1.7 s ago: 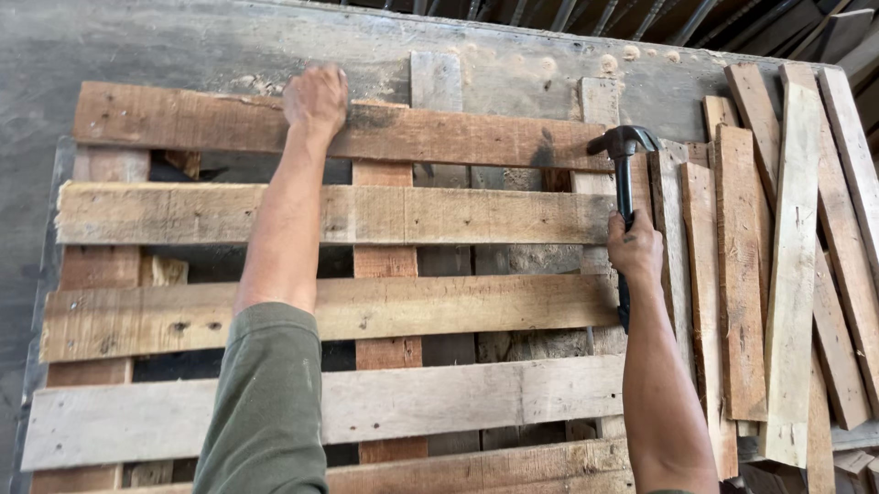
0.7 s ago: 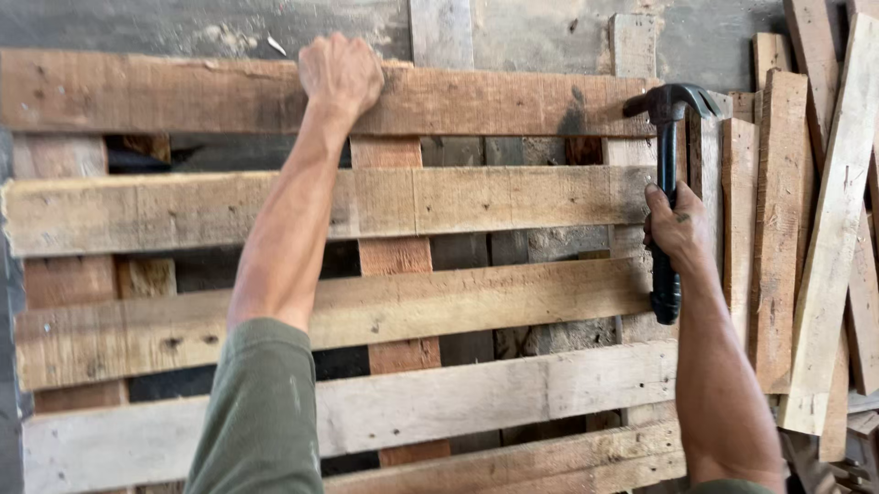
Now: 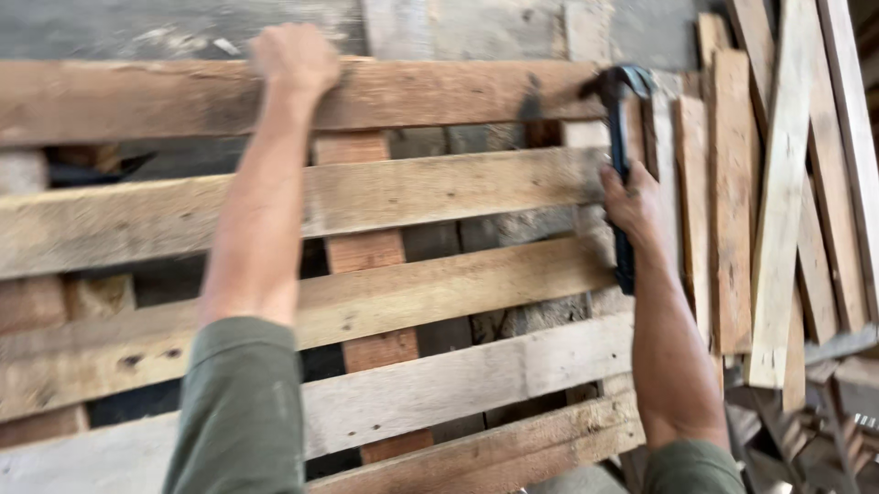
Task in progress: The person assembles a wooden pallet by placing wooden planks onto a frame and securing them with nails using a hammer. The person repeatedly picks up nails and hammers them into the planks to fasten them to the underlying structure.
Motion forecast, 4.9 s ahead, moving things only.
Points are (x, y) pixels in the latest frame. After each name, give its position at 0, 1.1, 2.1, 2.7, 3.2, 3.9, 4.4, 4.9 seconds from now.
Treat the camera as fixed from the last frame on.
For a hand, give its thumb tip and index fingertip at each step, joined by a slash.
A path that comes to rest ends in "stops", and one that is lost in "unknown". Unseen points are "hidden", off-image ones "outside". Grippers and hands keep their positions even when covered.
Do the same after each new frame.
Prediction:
black claw hammer: (619, 151) (590, 175) (534, 454) (495, 379) (521, 383) (537, 416) (538, 407) (545, 407)
slatted wooden pallet: (330, 305) (367, 349) (367, 349) (366, 373) (331, 379) (327, 428) (326, 410) (327, 425)
reddish wooden cross plank: (368, 274) (368, 274) (383, 306) (332, 336) (353, 323) (373, 346) (374, 350) (379, 349)
left hand: (321, 49)/(308, 62) (178, 433)/(213, 440) (380, 470)/(352, 429) (379, 466)/(359, 435) (361, 448)/(340, 418) (349, 455)/(334, 423) (340, 454)/(328, 421) (335, 459)/(325, 426)
right hand: (604, 165)/(614, 169) (583, 145)/(589, 144) (520, 485)/(534, 476) (488, 411)/(512, 394) (498, 416)/(521, 384) (511, 441)/(526, 417) (519, 443)/(525, 413) (525, 436)/(531, 414)

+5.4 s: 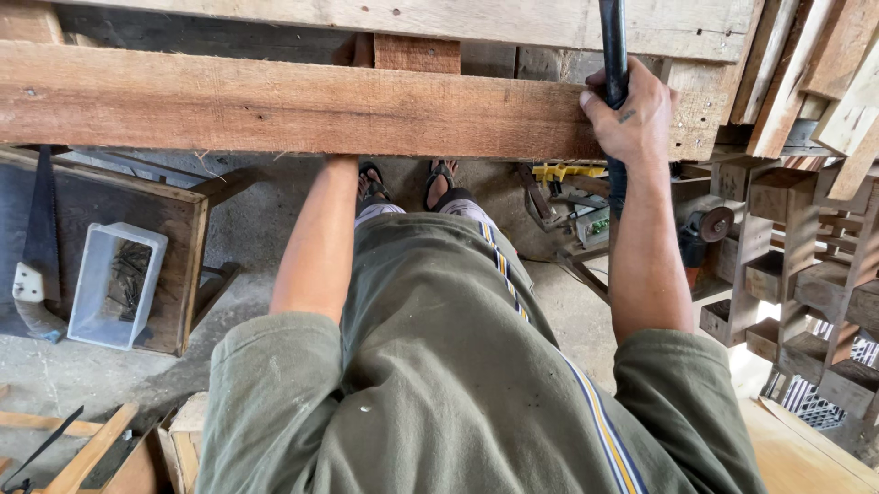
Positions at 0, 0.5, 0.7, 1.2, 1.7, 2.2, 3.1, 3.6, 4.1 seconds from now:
black claw hammer: (617, 75) (632, 65) (686, 7) outside outside outside outside outside (706, 11)
slatted wooden pallet: (364, 62) outside outside outside outside outside outside stops
reddish wooden cross plank: (416, 55) (421, 68) outside stops
left hand: (366, 57)/(361, 26) (359, 86)/(358, 75) (340, 135)/(342, 130) (402, 139)/(395, 136) (403, 138)/(392, 140) (402, 136)/(402, 146) (441, 119)/(430, 106) (368, 105)/(362, 103) (350, 215)/(356, 205)
right hand: (589, 93)/(603, 81) (606, 106)/(629, 77) (665, 54)/(678, 18) outside outside outside outside outside outside

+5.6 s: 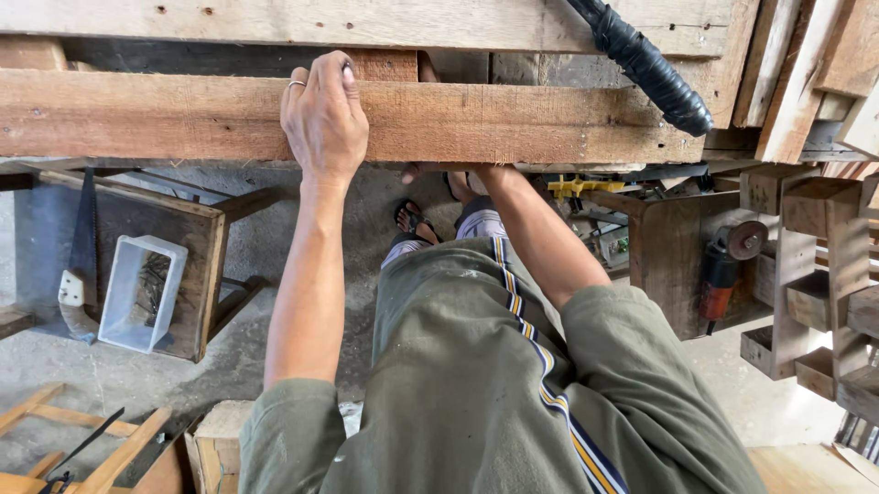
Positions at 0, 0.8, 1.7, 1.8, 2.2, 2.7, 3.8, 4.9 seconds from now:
black claw hammer: (625, 48) (625, 48) (633, 2) (629, 2) (596, 54) (546, 138) (511, 146) (472, 158)
reddish wooden cross plank: (385, 66) (384, 67) (348, 55) stops
steel nail: (346, 65) (332, 60) (394, 92) (406, 89) (414, 85) (416, 97) (422, 89) hidden
left hand: (345, 65)/(347, 67) (330, 73)/(334, 66) (402, 102)/(397, 95) (410, 100)/(403, 91) (414, 90)/(408, 79) (416, 100)/(412, 91) (353, 42)/(346, 51) (350, 43)/(353, 50)
right hand: (437, 123)/(464, 93) (410, 105)/(431, 63) (601, 14)/outside (598, 5)/outside (586, 24)/(593, 10) (545, 182)/(544, 120) (508, 187)/(507, 135) (486, 198)/(487, 150)

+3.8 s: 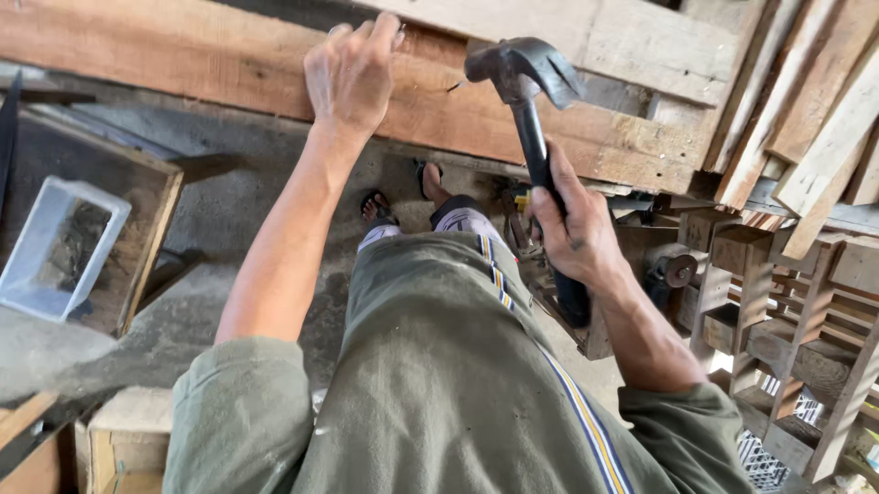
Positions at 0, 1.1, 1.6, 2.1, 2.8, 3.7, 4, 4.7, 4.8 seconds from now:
black claw hammer: (538, 158) (494, 161) (520, 138) (503, 143) (494, 142) (590, 81) (580, 69) (559, 95) (561, 106)
slatted wooden pallet: (412, 55) (412, 55) (412, 55) (412, 55) (412, 55) outside outside outside outside
left hand: (395, 23)/(384, 31) (393, 24)/(393, 32) (397, 17)/(391, 20) (400, 7)/(390, 13) (390, 7)/(381, 10) outside outside outside outside
right hand: (541, 196)/(547, 147) (512, 204)/(525, 158) (520, 177)/(527, 179) (500, 184)/(513, 185) (498, 174)/(516, 175) (657, 119)/(660, 95) (657, 101)/(641, 66) (641, 110)/(644, 100) (641, 113)/(646, 101)

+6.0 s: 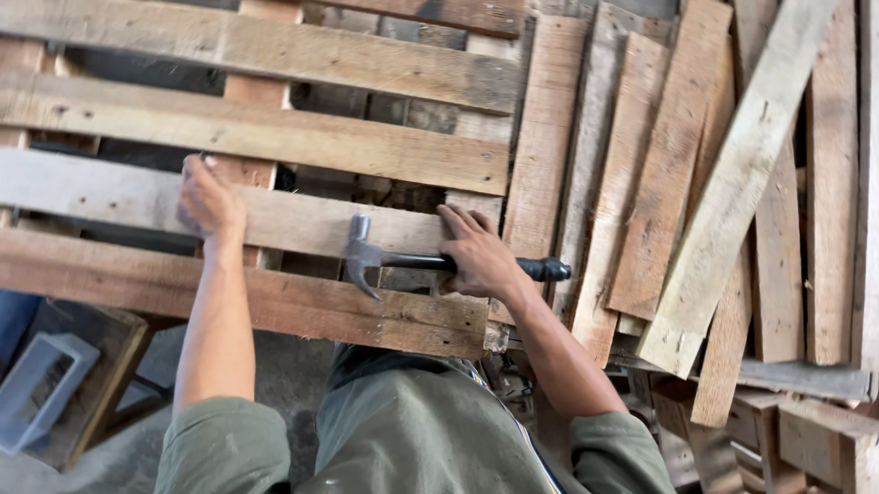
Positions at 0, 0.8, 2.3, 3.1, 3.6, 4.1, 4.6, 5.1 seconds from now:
black claw hammer: (433, 262) (471, 270) (471, 270) (471, 270) (435, 244) (458, 231) (510, 92) (574, 5)
slatted wooden pallet: (247, 144) (298, 144) (284, 135) (303, 147) (312, 146) stops
left hand: (210, 159)/(205, 168) (289, 172)/(284, 175) outside/(267, 3) outside/(292, 9) (332, 125)/(331, 123) (349, 109)/(347, 103) (358, 150)/(351, 136) (372, 152)/(368, 150)
right hand: (447, 294)/(449, 263) (490, 180)/(496, 157) (440, 145)/(462, 135) (439, 156)/(461, 138) (429, 278)/(434, 238) (463, 244)/(461, 224) (492, 90)/(492, 84) (520, 20)/(520, 20)

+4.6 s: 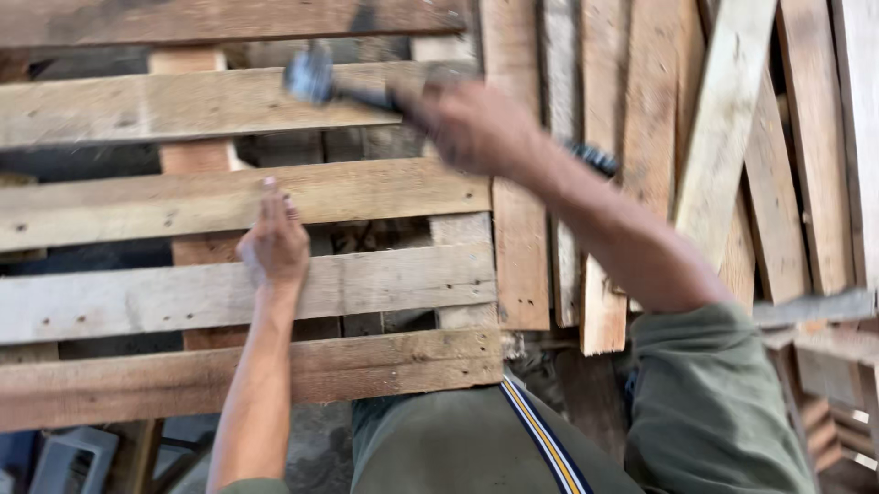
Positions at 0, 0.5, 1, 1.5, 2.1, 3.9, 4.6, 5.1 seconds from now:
black claw hammer: (426, 113) outside outside (448, 175) (432, 269) (541, 220) (507, 256) (496, 265)
left hand: (287, 201)/(275, 187) (303, 198)/(298, 196) (306, 200)/(300, 196) (281, 204)/(274, 182) (268, 192)/(259, 176) unknown
right hand: (405, 123)/(404, 111) (414, 25)/(415, 22) (422, 30)/(426, 22) (434, 170)/(425, 134) (439, 292)/(419, 253) (526, 264)/(537, 220) (483, 272)/(501, 245) (473, 275)/(494, 250)

